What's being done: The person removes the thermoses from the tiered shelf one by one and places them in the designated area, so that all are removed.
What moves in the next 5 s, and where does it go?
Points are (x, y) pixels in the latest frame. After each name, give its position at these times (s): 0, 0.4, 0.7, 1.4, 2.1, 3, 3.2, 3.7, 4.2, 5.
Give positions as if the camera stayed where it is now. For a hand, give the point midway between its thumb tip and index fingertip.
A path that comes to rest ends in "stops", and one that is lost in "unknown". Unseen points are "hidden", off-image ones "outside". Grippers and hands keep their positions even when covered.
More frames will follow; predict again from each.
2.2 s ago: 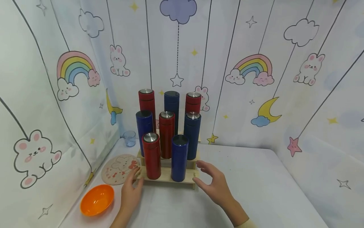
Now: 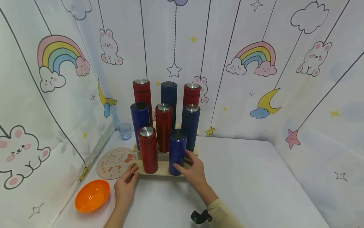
glossy blue thermos with black top: (177, 153) (182, 152) (186, 151) (200, 150) (210, 145) (211, 136) (211, 134) (209, 135) (209, 136) (207, 125)
right hand: (178, 157) (183, 156) (187, 155) (201, 155) (213, 151) (213, 141) (212, 139) (212, 141) (212, 143) (217, 144)

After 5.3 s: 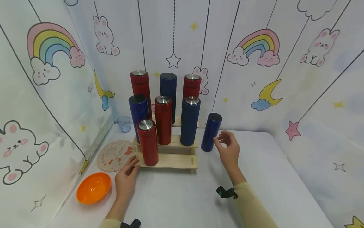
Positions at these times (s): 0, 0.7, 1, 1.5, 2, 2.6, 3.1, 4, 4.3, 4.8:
matte navy thermos with silver top: (190, 122) (190, 122) (190, 122) (189, 121) (190, 121) (190, 121) (190, 121) (200, 122) (206, 124) (212, 126)
right hand: (219, 135) (195, 127) (193, 127) (192, 127) (191, 127) (191, 126) (191, 127) (201, 128) (206, 130) (213, 133)

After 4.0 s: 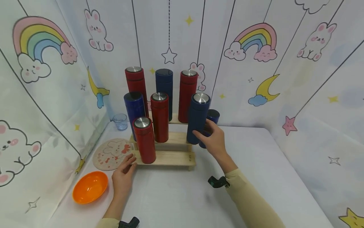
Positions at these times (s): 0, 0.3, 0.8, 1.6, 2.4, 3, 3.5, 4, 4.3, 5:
matte navy thermos with silver top: (197, 119) (203, 120) (210, 123) (222, 127) (229, 126) stops
right hand: (198, 125) (203, 127) (210, 130) (223, 133) (229, 132) (228, 132) (229, 134) (229, 134) (229, 134) (233, 135)

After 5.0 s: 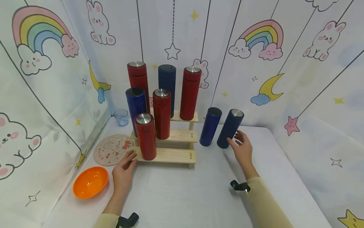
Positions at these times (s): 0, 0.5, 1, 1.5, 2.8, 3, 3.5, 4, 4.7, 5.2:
right hand: (234, 134) (232, 135) (216, 131) (195, 129) (159, 137) (156, 139) (151, 140) (150, 141) (149, 141) (152, 142)

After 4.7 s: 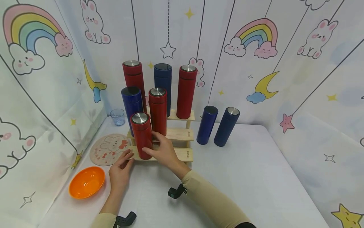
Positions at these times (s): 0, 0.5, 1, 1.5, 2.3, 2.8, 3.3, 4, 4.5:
red thermos with silver top: (143, 136) (146, 137) (154, 138) (164, 139) (179, 139) (188, 139) (200, 138) (222, 138) (235, 137)
right hand: (146, 141) (149, 141) (157, 142) (166, 143) (180, 144) (190, 145) (203, 143) (224, 142) (237, 142)

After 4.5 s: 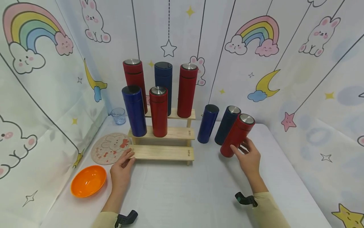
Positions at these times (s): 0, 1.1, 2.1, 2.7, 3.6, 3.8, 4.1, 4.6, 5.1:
red thermos with silver top: (237, 136) (246, 128) (241, 124) stops
right hand: (238, 140) (248, 133) (244, 130) (245, 130) (250, 130) (249, 130) (246, 127) (237, 121) (226, 117)

